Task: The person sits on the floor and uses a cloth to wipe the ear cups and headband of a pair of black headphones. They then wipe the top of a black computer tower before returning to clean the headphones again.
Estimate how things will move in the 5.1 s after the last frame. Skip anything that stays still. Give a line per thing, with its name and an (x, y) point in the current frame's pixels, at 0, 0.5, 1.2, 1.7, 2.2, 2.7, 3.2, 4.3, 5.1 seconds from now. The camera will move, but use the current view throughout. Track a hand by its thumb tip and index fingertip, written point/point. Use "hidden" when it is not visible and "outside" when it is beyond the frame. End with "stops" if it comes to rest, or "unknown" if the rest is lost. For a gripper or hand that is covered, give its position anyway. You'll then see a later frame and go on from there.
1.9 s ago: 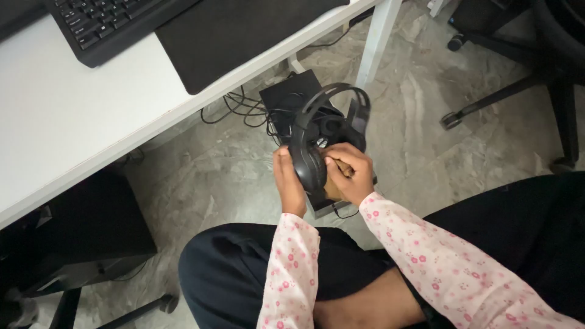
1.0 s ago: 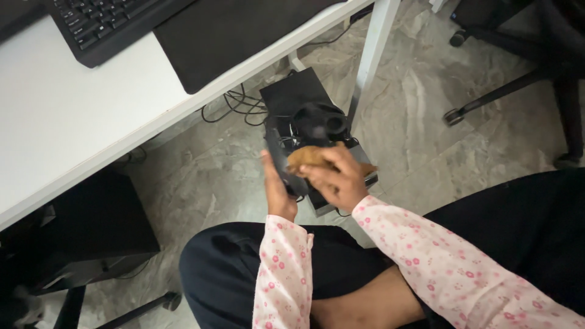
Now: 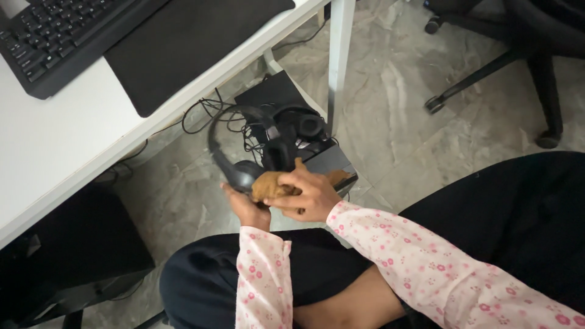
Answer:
large black HP headset: (251, 151) (289, 166) (281, 136) (303, 166) (295, 166) (281, 166) (303, 176) (301, 172) (282, 161)
brown cloth: (276, 186) (298, 140) (291, 164) (339, 147) (332, 139) (302, 138) (329, 142) (319, 140) (302, 148)
left hand: (224, 185)/(242, 171) (260, 167)/(273, 160) (281, 159)/(263, 150) (300, 168)/(283, 168) (281, 162)/(274, 166) (261, 159)/(261, 163) (283, 166)/(281, 167) (313, 176)/(294, 171) (281, 168)/(280, 172)
right hand: (284, 206)/(268, 202) (300, 168)/(289, 150) (291, 187)/(283, 184) (344, 129)/(335, 113) (340, 137)/(328, 120) (302, 167)/(296, 138) (322, 137)/(330, 119) (327, 143)/(318, 120) (288, 173)/(315, 119)

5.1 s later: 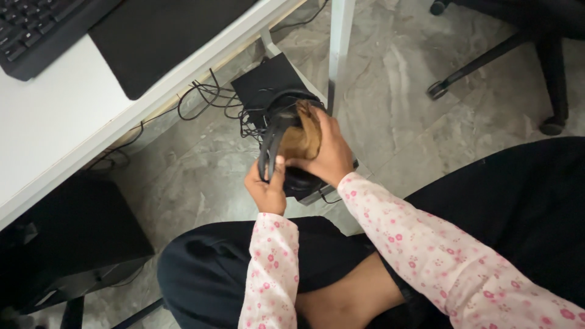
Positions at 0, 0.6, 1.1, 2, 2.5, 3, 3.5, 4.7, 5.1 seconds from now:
large black HP headset: (282, 151) (288, 155) (275, 154) (291, 161) (257, 149) (241, 143) (225, 168) outside outside
brown cloth: (302, 137) (312, 128) (345, 109) (322, 133) (329, 132) (296, 177) (310, 173) (310, 179) (310, 182)
left hand: (280, 157)/(280, 162) (276, 157)/(276, 167) (252, 149)/(258, 162) (293, 154)/(291, 168) (236, 150)/(243, 163) (238, 152)/(241, 165) (224, 177)/(205, 180) outside outside
right hand: (288, 163)/(315, 107) (304, 148)/(324, 110) (345, 107)/(340, 101) (310, 148)/(321, 119) (335, 111)/(327, 105) (295, 196)/(277, 155) (308, 183)/(305, 157) (311, 190)/(303, 161) (312, 191)/(302, 161)

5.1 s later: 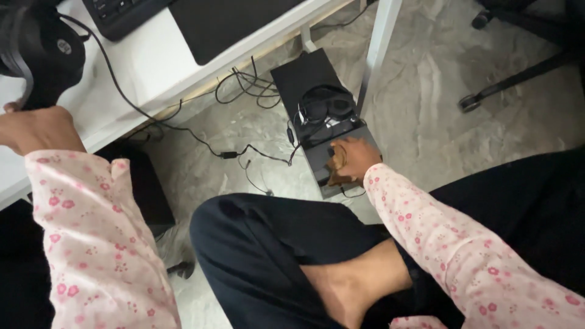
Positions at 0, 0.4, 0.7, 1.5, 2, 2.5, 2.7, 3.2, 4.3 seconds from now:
large black HP headset: (38, 55) (33, 59) (47, 69) (62, 68) stops
small black headset with microphone: (325, 106) (325, 106) (325, 106) (325, 106) (330, 65) (342, 74) (340, 69) (309, 54) (318, 73)
brown cloth: (337, 163) (335, 164) (333, 162) (338, 134) (341, 137) (343, 138) (340, 137) (337, 140) (355, 144)
left hand: outside (12, 102)/(3, 127) (32, 100)/(17, 127) (330, 148)/(307, 127) (328, 107)/(308, 90) (325, 97)/(314, 108) (323, 96)/(315, 96) (304, 110)/(303, 116) (335, 150)/(342, 143)
right hand: (338, 171)/(333, 143) (335, 172)/(331, 143) (333, 174)/(329, 144) (341, 153)/(342, 124) (355, 140)/(345, 121) (354, 142)/(347, 124) (354, 146)/(346, 125) (344, 145)/(346, 129) (347, 128)/(342, 121)

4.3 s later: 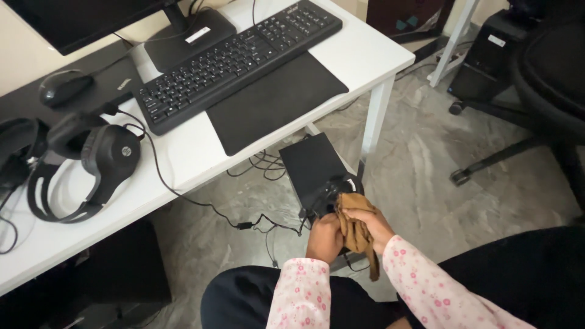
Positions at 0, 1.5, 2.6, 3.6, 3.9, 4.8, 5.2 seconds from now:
small black headset with microphone: (329, 194) (347, 174) (290, 194) (305, 204) (300, 211) (307, 210) (299, 221)
brown cloth: (355, 224) (311, 173) (313, 213) (335, 195) (323, 198) (333, 198) (326, 203)
left hand: (337, 230)/(343, 223) (290, 187)/(290, 176) (300, 198)/(304, 194) (322, 204)/(324, 206) (308, 201)/(314, 203) (321, 206)/(326, 210) (309, 206)/(316, 208)
right hand: (347, 210)/(342, 202) (300, 181)/(302, 170) (314, 228)/(309, 198) (327, 174)/(327, 172) (315, 186)/(315, 185) (327, 184)/(328, 180) (319, 197)/(316, 195)

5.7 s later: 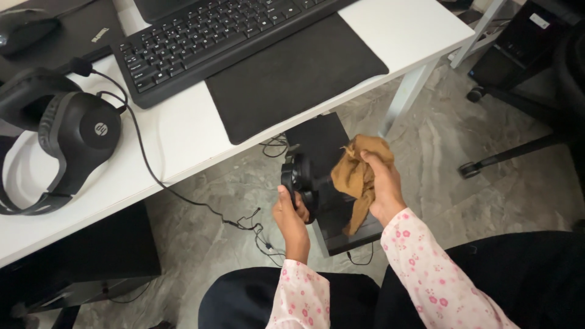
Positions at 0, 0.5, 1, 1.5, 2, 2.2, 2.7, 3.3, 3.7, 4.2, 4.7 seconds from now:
small black headset with microphone: (298, 183) (307, 178) (318, 180) (312, 180) (323, 182) (325, 180) (332, 170) (338, 161) (344, 160) (330, 168) (297, 165)
brown cloth: (359, 172) (348, 187) (359, 181) (368, 177) (357, 207) (353, 204) (406, 170) (351, 187) (350, 186) (335, 197) (368, 160)
left hand: (277, 189)/(296, 206) (327, 196)/(325, 206) (339, 196)/(330, 204) (298, 185)/(305, 204) (294, 193)/(297, 213) (298, 185)/(304, 197) (326, 185)/(314, 180) (331, 186)/(322, 193) (324, 188)/(329, 201) (315, 186)/(318, 203) (308, 181)/(316, 180)
right hand: (365, 152)/(363, 147) (337, 166)/(328, 167) (349, 162)/(345, 159) (373, 142)/(359, 139) (338, 182)/(335, 160) (329, 184)/(335, 164) (337, 170)/(347, 147) (342, 166)/(341, 139) (353, 157)/(342, 145) (336, 172)/(324, 158) (404, 129)/(387, 122)

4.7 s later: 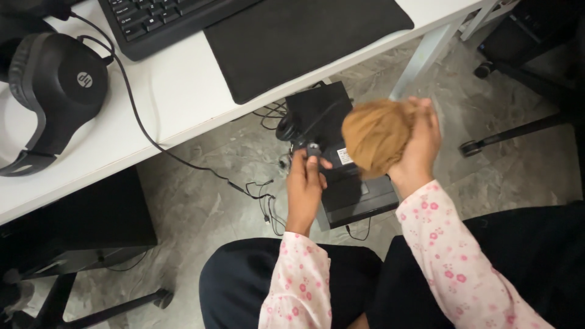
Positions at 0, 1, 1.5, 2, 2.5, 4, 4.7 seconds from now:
small black headset with microphone: (300, 139) (297, 133) (311, 140) (302, 190) (295, 156) (316, 150) (297, 159)
brown cloth: (376, 137) (333, 166) (358, 143) (319, 157) (338, 149) (349, 157) (332, 160)
left hand: (311, 157)/(318, 156) (300, 160)/(304, 165) (315, 159)/(297, 172) (289, 167)/(290, 166) (279, 162)/(284, 160) (325, 173)/(293, 135) (286, 151)/(295, 146)
right hand: (417, 104)/(398, 97) (334, 150)/(326, 142) (379, 118)/(358, 115) (314, 164)/(324, 125) (347, 137)/(347, 117) (349, 142)/(343, 119) (337, 164)/(333, 123)

